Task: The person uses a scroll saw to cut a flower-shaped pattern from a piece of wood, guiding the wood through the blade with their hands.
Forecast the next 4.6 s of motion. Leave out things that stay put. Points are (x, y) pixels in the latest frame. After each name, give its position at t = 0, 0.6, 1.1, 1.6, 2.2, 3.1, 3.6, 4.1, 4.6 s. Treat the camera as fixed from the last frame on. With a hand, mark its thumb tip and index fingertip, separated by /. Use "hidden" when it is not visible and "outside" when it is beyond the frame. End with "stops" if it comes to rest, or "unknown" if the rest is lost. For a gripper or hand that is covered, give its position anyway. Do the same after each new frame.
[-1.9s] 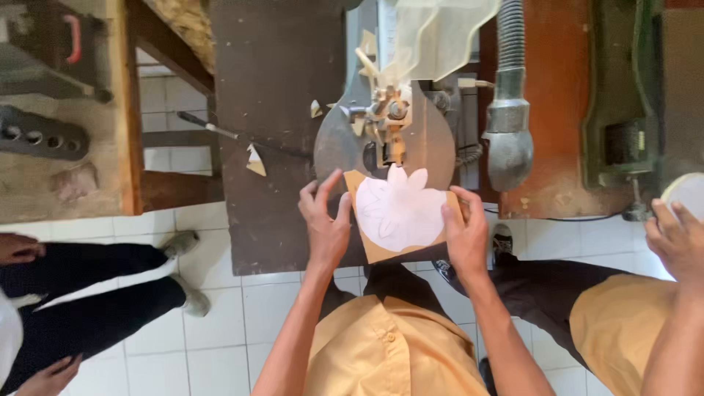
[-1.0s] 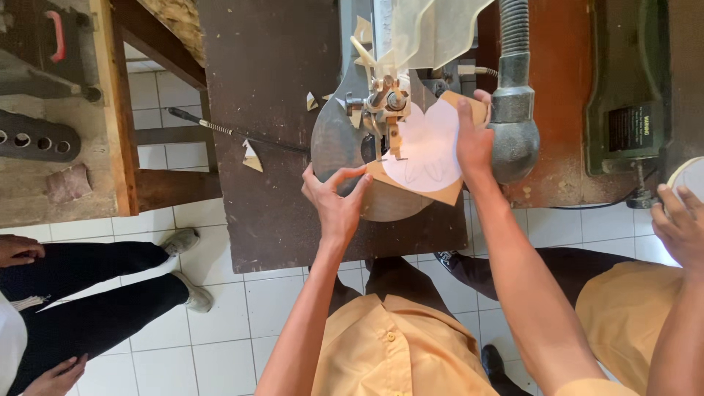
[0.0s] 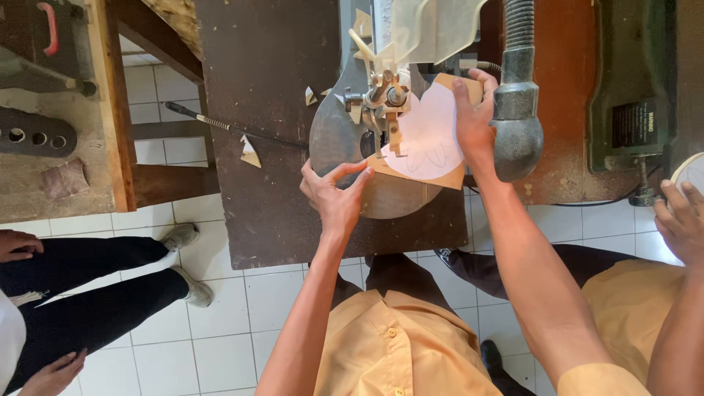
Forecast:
wooden board with white paper flower pattern: (427, 135) (428, 132) (427, 130) (428, 130) (427, 128) (427, 123) (427, 119) (427, 114) (425, 109)
left hand: (371, 169)/(364, 167) (371, 169)/(366, 167) (371, 168)/(366, 166) (370, 167)/(365, 165) (370, 167)/(364, 163) (371, 163)/(363, 162) (371, 159)/(362, 158) (370, 154)/(362, 154) (369, 150)/(358, 149)
right hand: (461, 80)/(470, 74) (460, 77)/(469, 69) (459, 76)/(469, 67) (458, 75)/(467, 66) (456, 72)/(465, 63) (453, 65)/(460, 59) (452, 61)/(459, 61) (451, 58)/(459, 65) (445, 47)/(451, 40)

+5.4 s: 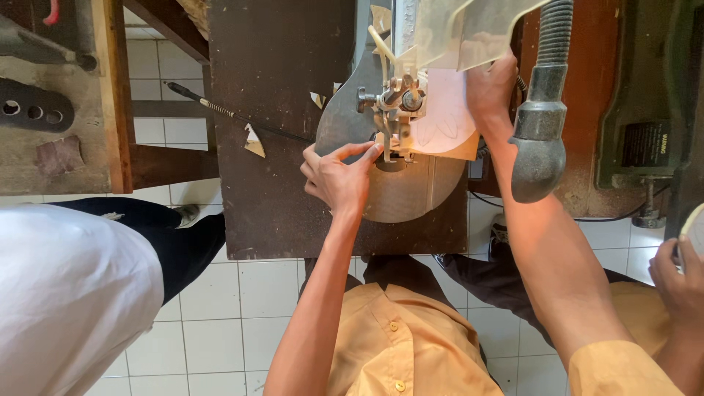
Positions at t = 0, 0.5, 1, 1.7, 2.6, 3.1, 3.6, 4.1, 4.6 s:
wooden board with white paper flower pattern: (440, 110) (440, 109) (466, 157) (425, 213) (411, 206) (412, 201) stops
left hand: (379, 148)/(368, 146) (372, 141)/(362, 142) (347, 205)/(334, 206) (400, 266)/(372, 212) (374, 243)/(356, 190) (377, 240)/(359, 187) stops
right hand: (468, 46)/(465, 58) (472, 43)/(461, 50) (517, 123)/(533, 121) (477, 229)/(495, 230) (423, 255)/(465, 202) (427, 251)/(468, 195) (428, 250)/(467, 194) (431, 249)/(469, 191) (429, 245)/(464, 188)

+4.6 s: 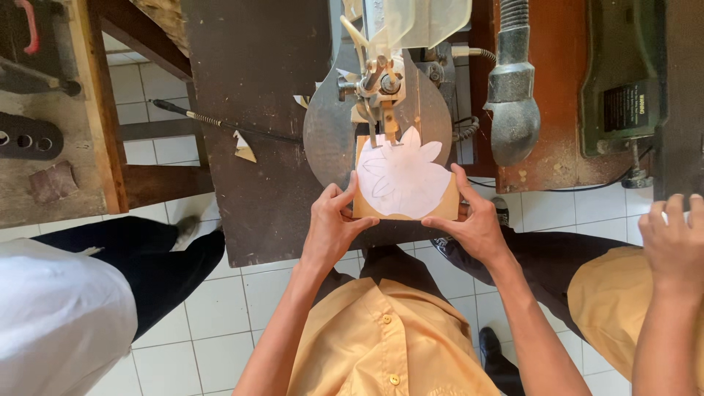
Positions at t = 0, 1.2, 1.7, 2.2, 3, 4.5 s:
wooden board with white paper flower pattern: (405, 177) (409, 173) (414, 167) (416, 163) (416, 162) (412, 170)
left hand: (375, 221)/(353, 173) (386, 221)/(360, 174) (398, 218)/(366, 176) (405, 216)/(372, 175) (404, 214)/(370, 173) (386, 218)/(364, 172)
right hand: (423, 222)/(452, 163) (436, 214)/(456, 151) (447, 203)/(459, 137) (455, 198)/(462, 130) (454, 195)/(461, 127) (440, 211)/(458, 149)

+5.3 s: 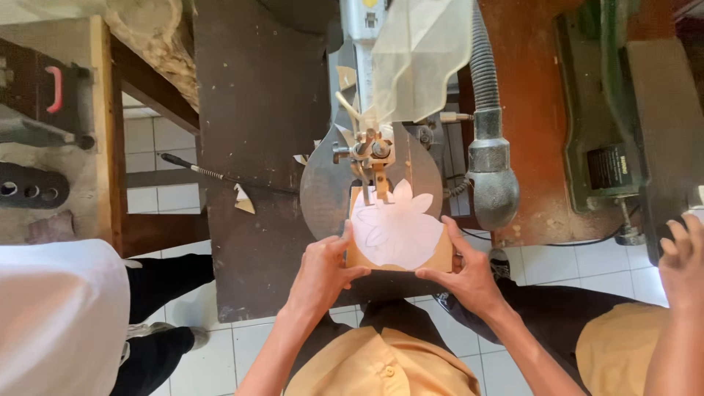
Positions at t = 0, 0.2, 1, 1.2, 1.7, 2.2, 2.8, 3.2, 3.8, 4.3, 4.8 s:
left hand: (366, 275)/(352, 225) (366, 273)/(353, 223) (361, 268)/(348, 220) (357, 265)/(346, 219) (355, 265)/(345, 217) (354, 261)/(347, 215) (353, 258)/(347, 212) (351, 260)/(346, 213) (348, 259)/(346, 210) (344, 263)/(345, 214) (335, 256)/(343, 208)
right hand: (418, 274)/(444, 217) (416, 273)/(444, 218) (415, 274)/(442, 222) (414, 274)/(442, 222) (412, 273)/(441, 222) (412, 271)/(441, 221) (411, 267)/(441, 218) (409, 270)/(441, 219) (403, 269)/(439, 222) (405, 276)/(440, 230) (395, 278)/(436, 235)

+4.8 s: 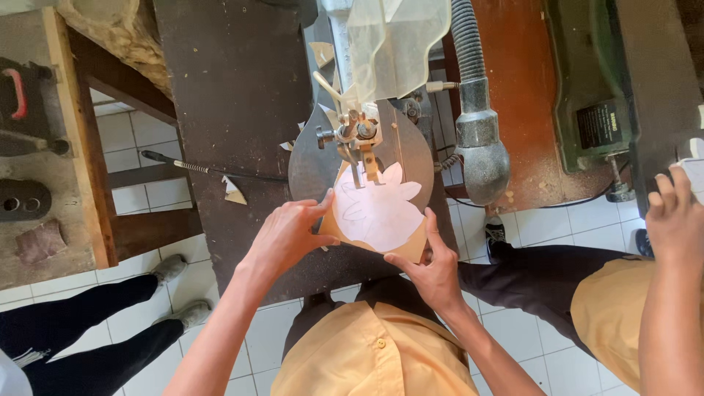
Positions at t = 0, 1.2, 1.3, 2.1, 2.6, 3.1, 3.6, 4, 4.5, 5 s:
left hand: (330, 242)/(333, 194) (327, 236)/(333, 186) (328, 236)/(333, 187) (331, 236)/(333, 188) (332, 236)/(332, 188) (334, 235)/(332, 189) (335, 233)/(332, 186) (334, 232)/(333, 186) (336, 233)/(336, 185) (351, 255)/(342, 209)
right hand: (391, 258)/(429, 211) (389, 254)/(429, 213) (388, 255)/(429, 212) (388, 253)/(429, 208) (391, 252)/(431, 206) (393, 249)/(431, 203) (393, 246)/(431, 198) (391, 246)/(431, 198) (392, 249)/(430, 201) (406, 260)/(437, 204)

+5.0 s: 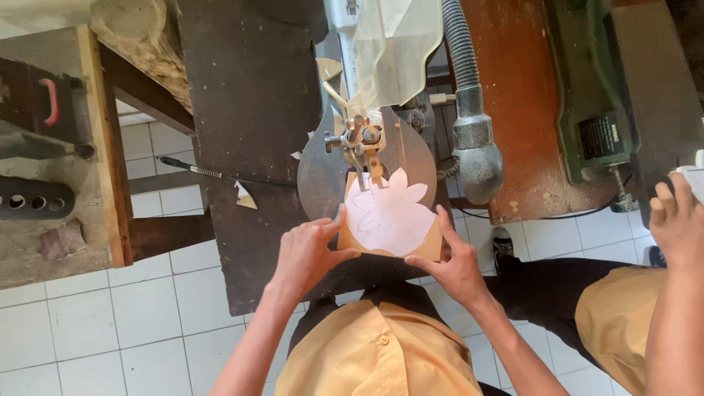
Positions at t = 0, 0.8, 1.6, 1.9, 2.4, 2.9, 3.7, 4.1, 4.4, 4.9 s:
wooden board with white paper flower pattern: (389, 216) (396, 215) (409, 204) (411, 201) (412, 199) (411, 203) (412, 219) (401, 266) (398, 273) (374, 259)
left hand: (354, 254)/(347, 210) (371, 262)/(354, 219) (404, 254)/(371, 220) (410, 253)/(376, 220) (412, 251)/(382, 219) (412, 254)/(391, 232) (396, 269)/(370, 228) (360, 264)/(359, 248) (357, 259)/(359, 271) (335, 249)/(317, 228)
right hand: (408, 261)/(438, 208) (423, 258)/(441, 200) (450, 231)/(441, 175) (454, 227)/(444, 172) (457, 221)/(444, 168) (455, 226)/(445, 164) (450, 256)/(451, 195) (427, 307)/(446, 258) (425, 291)/(420, 270) (394, 291)/(405, 267)

